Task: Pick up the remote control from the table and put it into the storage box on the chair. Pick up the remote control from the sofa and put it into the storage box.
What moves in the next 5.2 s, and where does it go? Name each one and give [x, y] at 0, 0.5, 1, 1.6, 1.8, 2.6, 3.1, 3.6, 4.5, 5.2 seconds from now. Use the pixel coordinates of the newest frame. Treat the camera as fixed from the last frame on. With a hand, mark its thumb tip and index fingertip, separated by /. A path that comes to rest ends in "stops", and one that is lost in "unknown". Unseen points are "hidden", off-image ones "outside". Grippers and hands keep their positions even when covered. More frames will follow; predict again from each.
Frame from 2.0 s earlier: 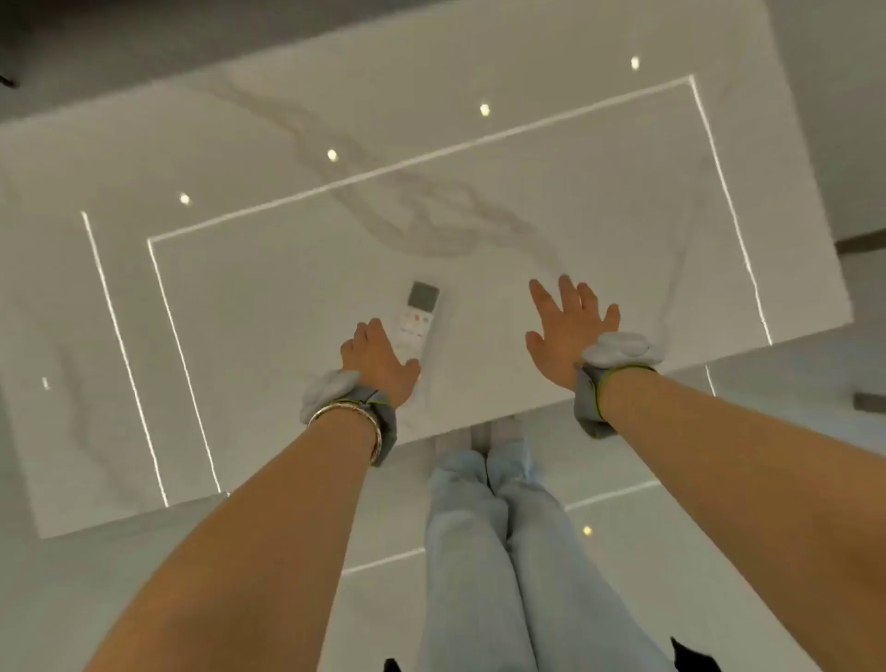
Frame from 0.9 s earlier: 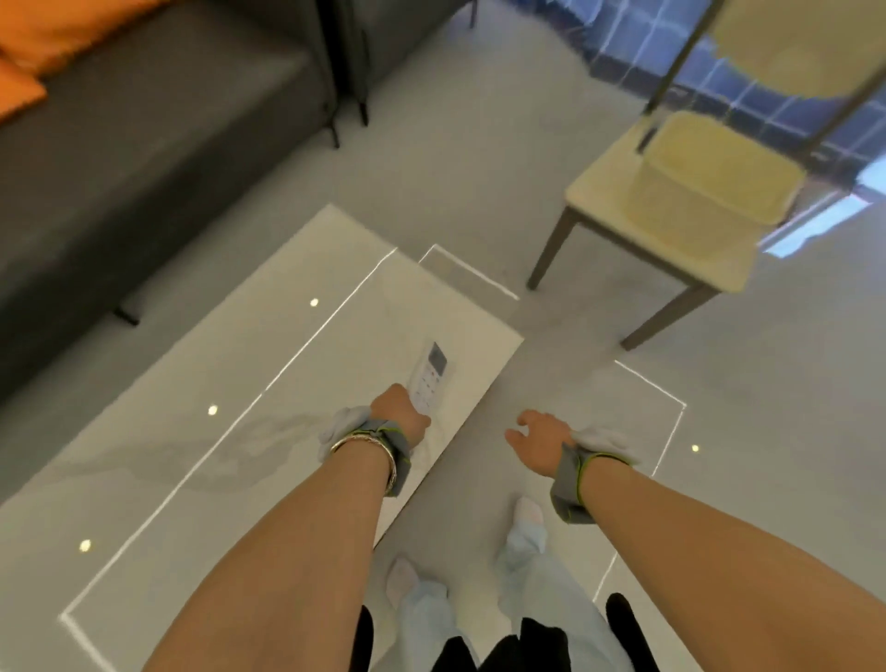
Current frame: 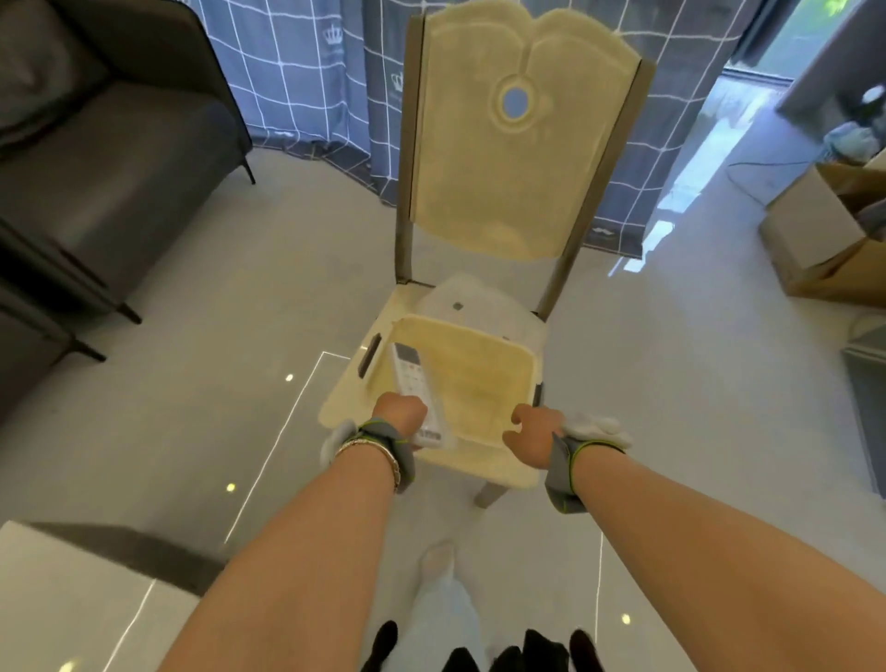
white remote with display screen: [417, 394] [442, 378] stops
left hand: [417, 408]/[418, 407] [453, 387]/[453, 387] [464, 400]/[466, 411] [328, 366]/[339, 374] [196, 413]/[208, 420] outside outside outside outside outside
right hand: [502, 427]/[512, 418] [500, 353]/[485, 333] [502, 361]/[490, 343] [422, 343]/[418, 303] [285, 354]/[281, 317] outside outside outside outside outside

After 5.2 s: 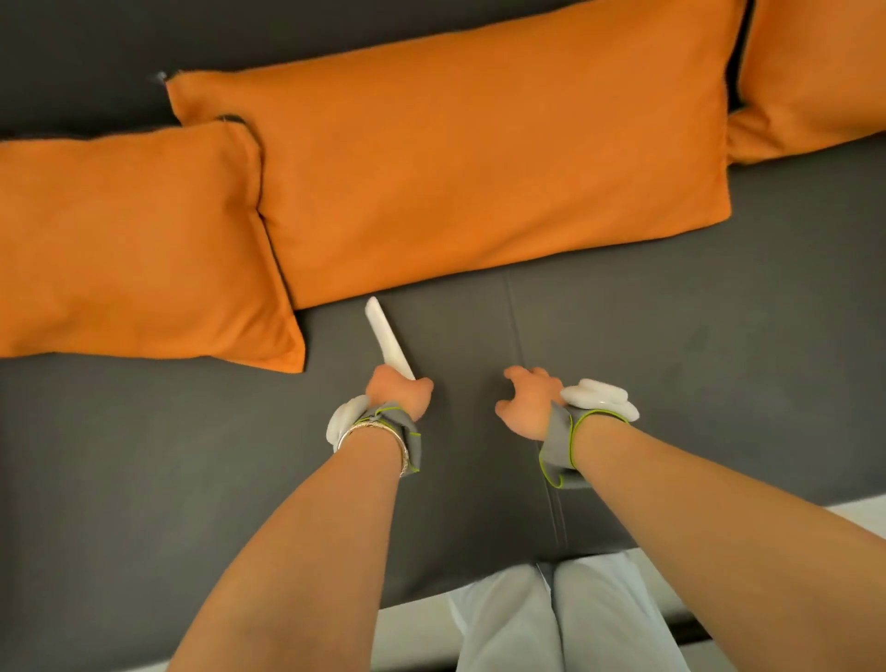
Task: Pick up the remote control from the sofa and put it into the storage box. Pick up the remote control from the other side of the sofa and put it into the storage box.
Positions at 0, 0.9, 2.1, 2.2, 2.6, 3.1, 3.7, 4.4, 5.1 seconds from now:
slim white remote with red button: [390, 341] outside outside outside hidden outside outside outside hidden
left hand: [421, 386]/[400, 385] outside outside outside outside outside outside outside outside
right hand: [496, 403]/[505, 375] outside outside outside outside outside outside outside outside

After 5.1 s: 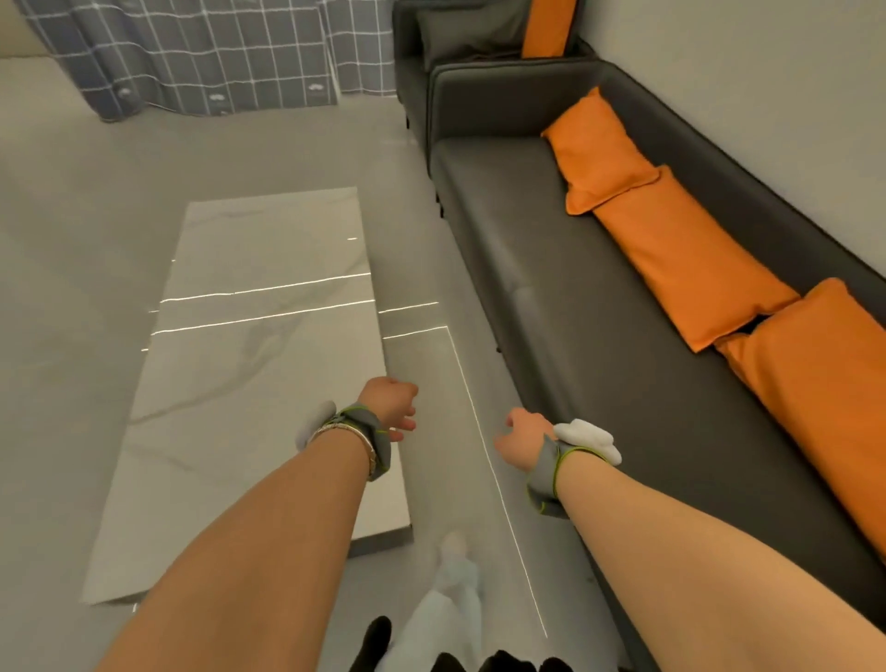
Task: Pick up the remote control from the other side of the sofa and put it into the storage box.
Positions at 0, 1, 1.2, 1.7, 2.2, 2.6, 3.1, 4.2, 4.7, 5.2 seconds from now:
slim white remote with red button: hidden [459, 74] [459, 74] [459, 74] [459, 74] [459, 74] [459, 74] [458, 47] [396, 22] [243, 35]
left hand: [412, 391]/[413, 395] [397, 156]/[399, 160] [367, 122]/[366, 117] [360, 60]/[358, 71] [362, 29]/[361, 28] [402, 11]/[400, 15] [459, 28]/[466, 27] [461, 25]/[463, 31] [424, 7]/[429, 17] [286, 22]/[290, 29]
right hand: [498, 441]/[504, 432] [445, 162]/[450, 173] [413, 122]/[418, 133] [402, 63]/[404, 74] [401, 36]/[403, 45] [431, 35]/[434, 44] [457, 56]/[463, 66] [455, 47]/[454, 51] [391, 19]/[392, 31] [243, 27]/[244, 43]

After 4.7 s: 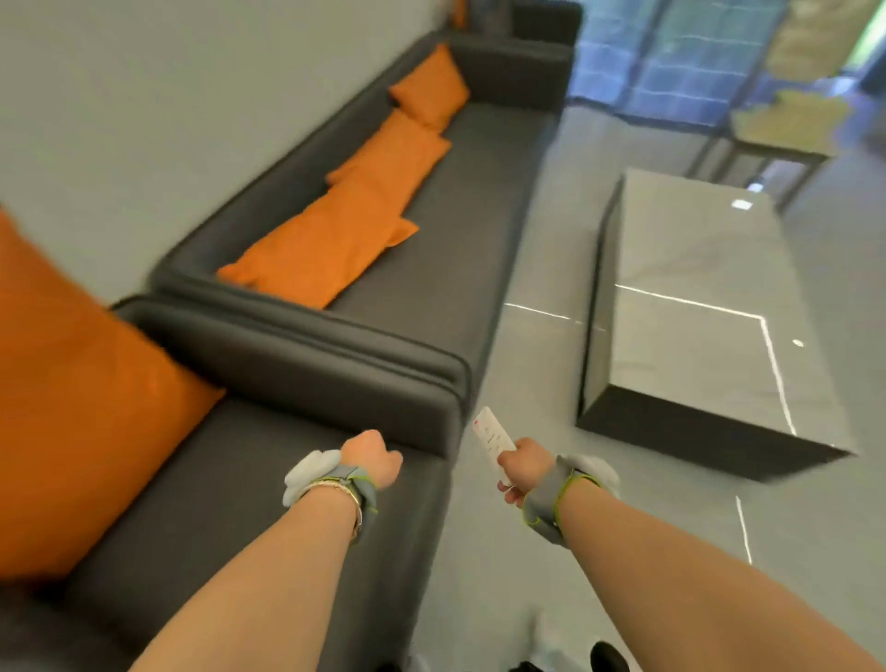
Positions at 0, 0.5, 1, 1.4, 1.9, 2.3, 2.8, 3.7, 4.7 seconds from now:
slim white remote with red button: [496, 441] outside outside outside outside outside outside [846, 67] [852, 43]
left hand: [391, 451]/[381, 456] [814, 460]/[796, 465] outside outside outside outside outside [801, 96]/[788, 104] [803, 76]/[810, 76]
right hand: [504, 459]/[500, 462] outside outside outside outside outside outside [825, 109]/[817, 117] [820, 83]/[814, 91]

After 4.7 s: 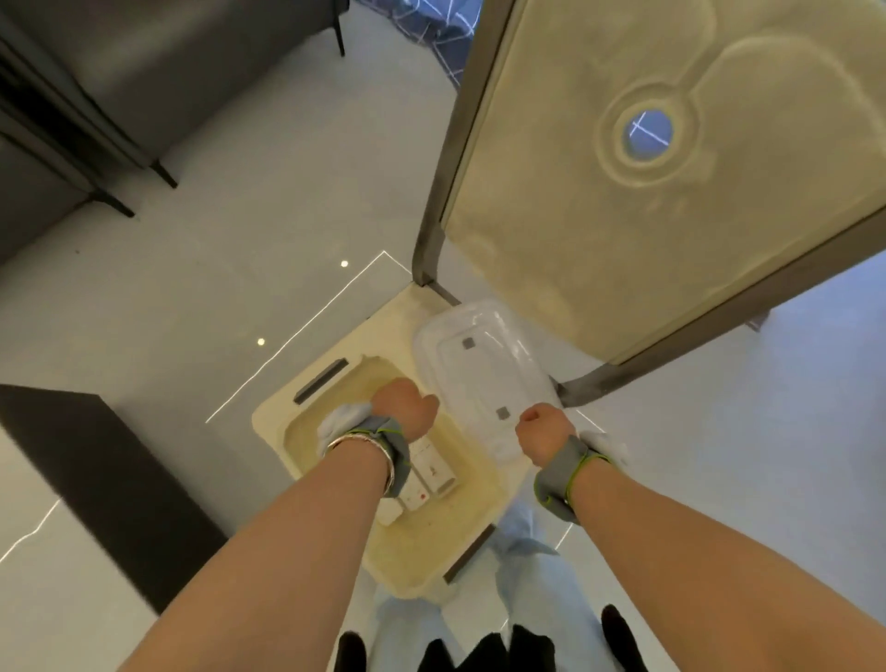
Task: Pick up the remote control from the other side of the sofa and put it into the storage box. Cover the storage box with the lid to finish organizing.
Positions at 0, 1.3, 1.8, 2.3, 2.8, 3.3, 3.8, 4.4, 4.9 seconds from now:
translucent box lid with gray handle: [485, 377] [436, 394] [385, 471] [383, 460] [387, 460] [390, 461] [390, 459] [393, 454] [392, 451]
left hand: [427, 393]/[422, 419] [460, 400]/[464, 409] [329, 511]/[326, 510] [335, 516]/[322, 515] [324, 404]/[264, 383] [347, 400]/[313, 379] [371, 499]/[345, 465] [440, 553]/[402, 509] [448, 548]/[407, 514]
right hand: [525, 421]/[521, 419] [470, 430]/[454, 385] [387, 524]/[379, 482] [406, 502]/[376, 459] [396, 502]/[363, 427] [405, 506]/[369, 429] [428, 512]/[391, 432] [506, 542]/[439, 476] [472, 522]/[436, 476]

